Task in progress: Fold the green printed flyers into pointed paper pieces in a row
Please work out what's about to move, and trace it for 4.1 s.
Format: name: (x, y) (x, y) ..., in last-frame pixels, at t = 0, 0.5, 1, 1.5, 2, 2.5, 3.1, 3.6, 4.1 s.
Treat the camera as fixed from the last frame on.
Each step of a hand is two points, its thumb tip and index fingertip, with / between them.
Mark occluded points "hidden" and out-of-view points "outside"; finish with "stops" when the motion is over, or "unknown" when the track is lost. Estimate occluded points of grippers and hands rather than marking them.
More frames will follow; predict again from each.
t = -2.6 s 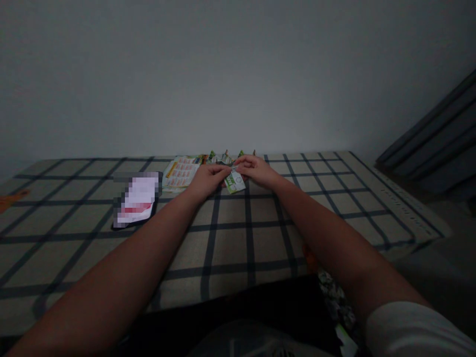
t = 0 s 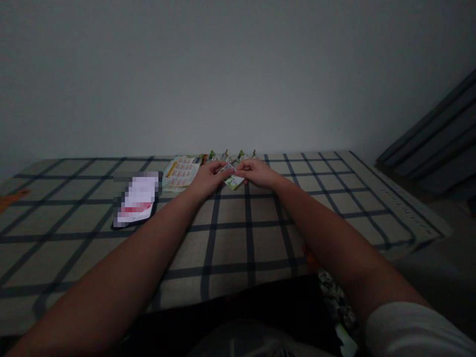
green and white folded flyer: (233, 177) (230, 176) (229, 174) (230, 173) (229, 167) (234, 169) stops
left hand: (234, 170)/(231, 172) (231, 167)/(227, 170) (230, 169)/(229, 169) (231, 167)/(228, 168) (227, 161)/(227, 165) (229, 162)/(230, 171) (227, 165)/(230, 165) (229, 164)/(232, 166) (234, 167)/(234, 166)
right hand: (233, 174)/(238, 175) (233, 172)/(235, 173) (232, 173)/(239, 176) (233, 168)/(237, 171) (235, 163)/(239, 165) (239, 160)/(244, 161) (230, 184)/(234, 166) (233, 171)/(235, 173) (237, 164)/(237, 168)

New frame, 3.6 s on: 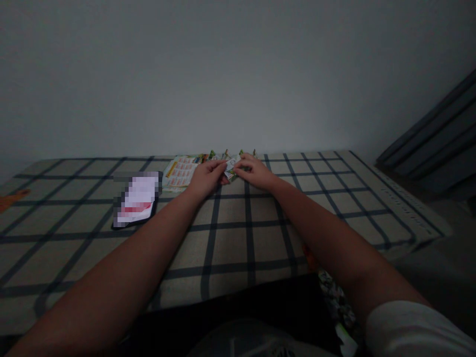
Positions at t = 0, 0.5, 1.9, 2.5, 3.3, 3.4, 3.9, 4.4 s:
left hand: (229, 164)/(232, 166) (234, 167)/(234, 166) (232, 163)/(230, 171) (230, 164)/(227, 174) (233, 171)/(230, 174) (233, 172)/(230, 174) (233, 176)/(230, 178) (232, 171)/(229, 173)
right hand: (233, 171)/(235, 173) (237, 164)/(237, 168) (235, 163)/(238, 168) (236, 164)/(237, 168) (235, 167)/(235, 169) (235, 167)/(235, 169) (234, 172)/(234, 174) (234, 163)/(234, 156)

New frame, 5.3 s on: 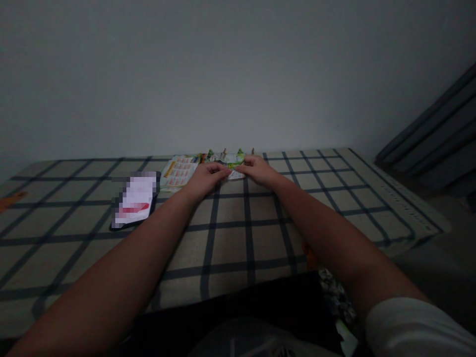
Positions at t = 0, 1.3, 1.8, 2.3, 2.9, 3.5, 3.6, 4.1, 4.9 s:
green and white folded flyer: (234, 169) (236, 172) (236, 170) (234, 166) (232, 162) (230, 159) (229, 158) (229, 158) (230, 161)
left hand: (233, 171)/(228, 176) (233, 171)/(226, 179) (232, 169)/(226, 178) (233, 169)/(228, 176) (231, 166)/(226, 174) (230, 164)/(225, 172) (229, 163)/(224, 172) (230, 164)/(224, 171) (232, 166)/(225, 165)

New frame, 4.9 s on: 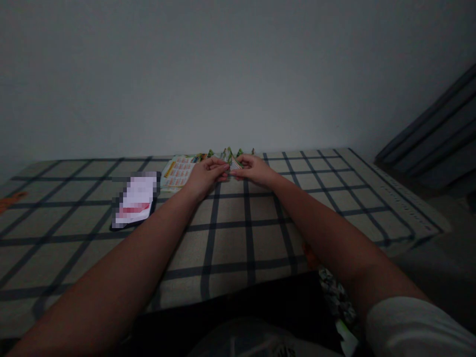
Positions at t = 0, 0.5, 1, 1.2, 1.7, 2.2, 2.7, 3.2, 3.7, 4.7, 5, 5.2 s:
left hand: (232, 167)/(225, 165) (231, 169)/(229, 170) (233, 169)/(231, 167) (233, 167)/(230, 167) (234, 167)/(230, 171) (232, 168)/(226, 177) (233, 168)/(230, 173) (230, 163)/(226, 170) (229, 162)/(227, 167) (235, 166)/(230, 172) stops

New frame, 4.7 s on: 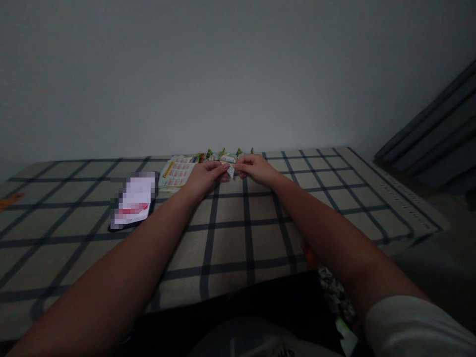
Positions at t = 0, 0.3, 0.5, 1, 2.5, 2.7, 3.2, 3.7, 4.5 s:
green and white folded flyer: (230, 167) (230, 168) (230, 168) (230, 163) (231, 157) (234, 159) (231, 165) stops

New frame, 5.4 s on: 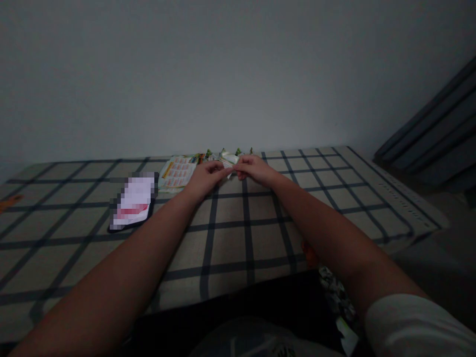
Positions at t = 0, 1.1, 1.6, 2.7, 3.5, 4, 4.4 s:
left hand: (233, 169)/(227, 173) (231, 168)/(228, 172) (228, 166)/(225, 169) (230, 170)/(227, 174) (233, 173)/(226, 182) stops
right hand: (231, 167)/(239, 170) (233, 166)/(239, 164) (231, 167)/(238, 165) (232, 164)/(233, 162) (231, 169)/(234, 166) stops

